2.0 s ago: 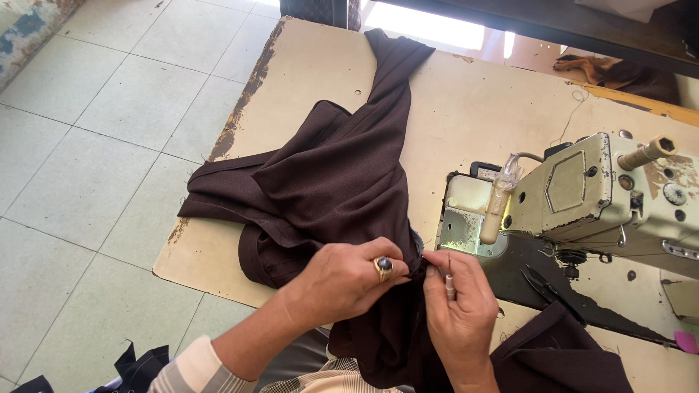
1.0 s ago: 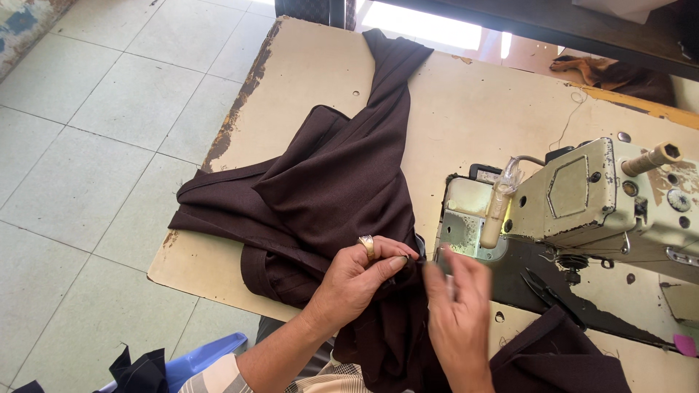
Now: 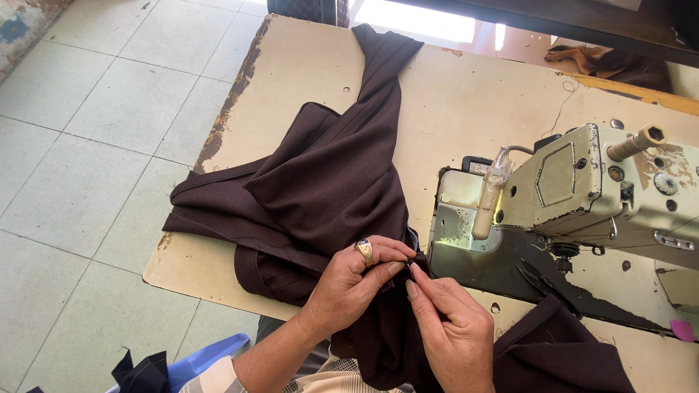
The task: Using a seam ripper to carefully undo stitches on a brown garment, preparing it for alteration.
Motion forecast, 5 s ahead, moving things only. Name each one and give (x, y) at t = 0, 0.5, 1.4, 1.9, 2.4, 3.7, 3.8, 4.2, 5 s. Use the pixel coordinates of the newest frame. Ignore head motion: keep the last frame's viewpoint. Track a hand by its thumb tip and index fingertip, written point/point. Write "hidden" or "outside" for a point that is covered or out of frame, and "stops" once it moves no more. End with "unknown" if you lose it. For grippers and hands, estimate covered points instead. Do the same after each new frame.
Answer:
seam ripper with white handle: (413, 278) (413, 275) (438, 275) (427, 256) (407, 269) (426, 274) (432, 273) (441, 257) (413, 264)
left hand: (399, 263)/(410, 263) (402, 268)/(410, 263) (398, 263)/(401, 262) (389, 250)/(394, 256) (394, 255)/(398, 257) (390, 269)/(393, 255) (394, 261)/(398, 258) (404, 241)/(400, 250) (405, 252)/(409, 253)
right hand: (410, 288)/(409, 266) (410, 283)/(411, 264) (412, 264)/(405, 257) (435, 256)/(422, 235) (404, 286)/(414, 247) (402, 266)/(402, 272) (407, 261)/(404, 265) (438, 269)/(436, 232) (411, 277)/(431, 230)

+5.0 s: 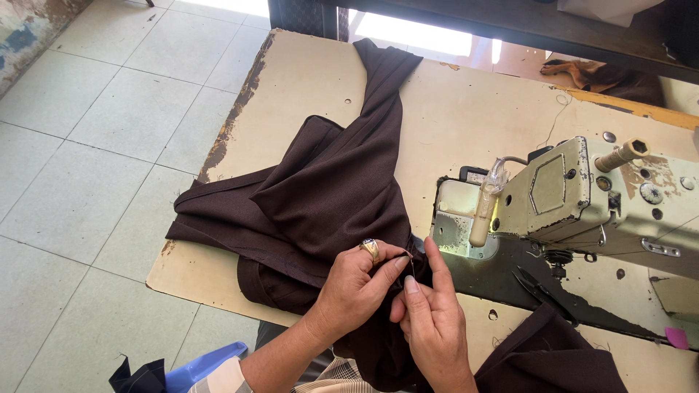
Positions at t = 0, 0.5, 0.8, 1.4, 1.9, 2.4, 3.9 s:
dark brown garment: (336, 216) (333, 213) (319, 205) (326, 214) (334, 215) (335, 218) (316, 232)
seam ripper with white handle: (413, 272) (418, 258) (422, 249) (424, 256) (407, 262) (410, 288) hidden
left hand: (405, 260)/(409, 261) (400, 261)/(410, 256) (389, 212)/(392, 223) (394, 245)/(393, 239) (395, 238)/(402, 246) (400, 250)/(401, 257) (252, 128)/(226, 134)
right hand: (411, 284)/(430, 239) (417, 258)/(403, 262) (406, 234)/(406, 246) (403, 239)/(398, 243) (405, 274)/(422, 226) (408, 264)/(406, 231) (469, 290)/(474, 310)

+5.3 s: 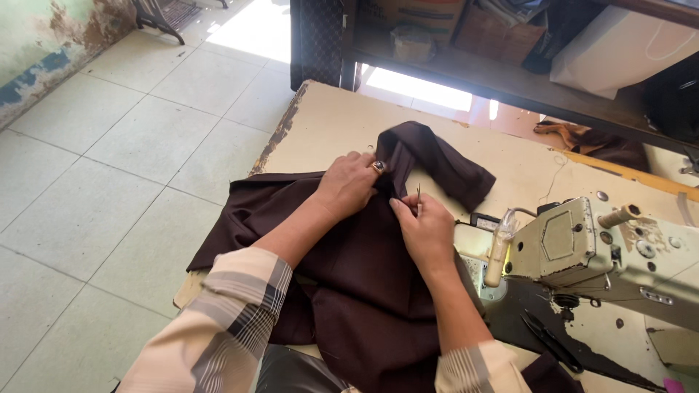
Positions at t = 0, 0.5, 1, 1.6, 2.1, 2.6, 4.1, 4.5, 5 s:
dark brown garment: (355, 262) (334, 254) (348, 240) (370, 301) (348, 309) (350, 295) (359, 312) (350, 319) (351, 323)
seam ripper with white handle: (418, 203) hidden hidden hidden hidden hidden (502, 355) (442, 318) (445, 300)
left hand: (375, 187)/(375, 174) (292, 104)/(264, 114) (420, 34)/(393, 59) (346, 254)/(349, 223) (381, 218)/(363, 231) (366, 236)/(371, 218) (344, 183)/(305, 206) (386, 261)/(357, 256) (394, 274)/(381, 273)
right hand: (396, 202)/(405, 203) (492, 304)/(513, 334) (344, 320)/(371, 282) (443, 331)/(437, 310) (389, 271)/(397, 276) (441, 295)/(438, 279) (480, 333)/(481, 335) (426, 311)/(439, 281) (442, 303)/(446, 299)

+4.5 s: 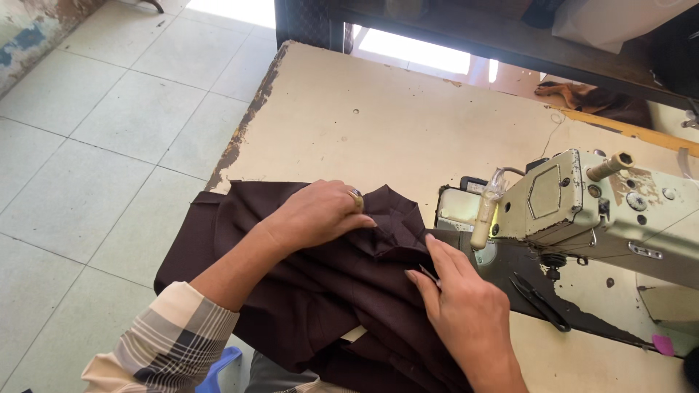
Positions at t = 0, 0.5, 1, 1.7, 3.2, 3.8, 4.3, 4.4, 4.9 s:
dark brown garment: (339, 282) (338, 286) (336, 271) (313, 255) (315, 262) stops
seam ripper with white handle: (431, 277) (434, 259) (425, 264) (410, 271) (417, 267) (419, 270) (419, 251) (439, 264) (453, 268)
left hand: (375, 223)/(345, 219) (381, 235)/(368, 235) (383, 188)/(350, 207) (394, 242)/(394, 250) (408, 252)/(415, 248) (407, 257)/(414, 252) (413, 266)/(414, 268) (408, 259)/(416, 256) (389, 248)/(374, 267)
right hand: (415, 271)/(428, 241) (431, 262)/(435, 259) (429, 279)/(431, 278) (414, 281)/(421, 269) (419, 283)/(429, 240) (424, 284)/(434, 240) (424, 258)/(413, 236) (424, 260)/(413, 251) (435, 247)/(427, 270)

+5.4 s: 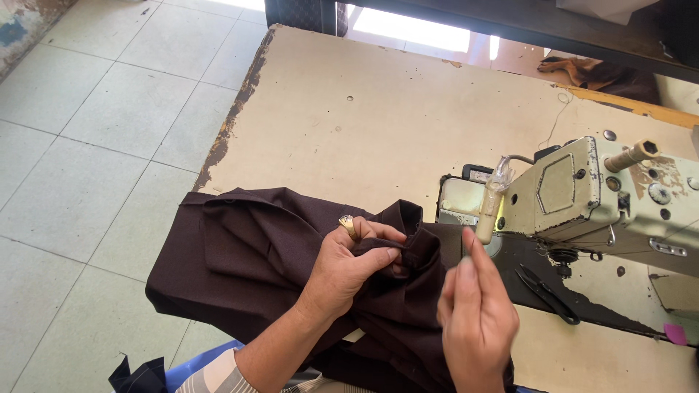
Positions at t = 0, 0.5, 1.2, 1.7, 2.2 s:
seam ripper with white handle: (462, 253) (412, 268) (415, 262) (405, 270) (448, 286)
left hand: (396, 253)/(364, 255) (400, 252)/(367, 260) (409, 268)/(381, 275) (387, 251)/(378, 255) (409, 259)/(409, 269)
right hand: (461, 268)/(462, 230) (414, 281)/(422, 236) (422, 272)/(428, 225) (407, 257)/(416, 260) (421, 267)/(426, 253)

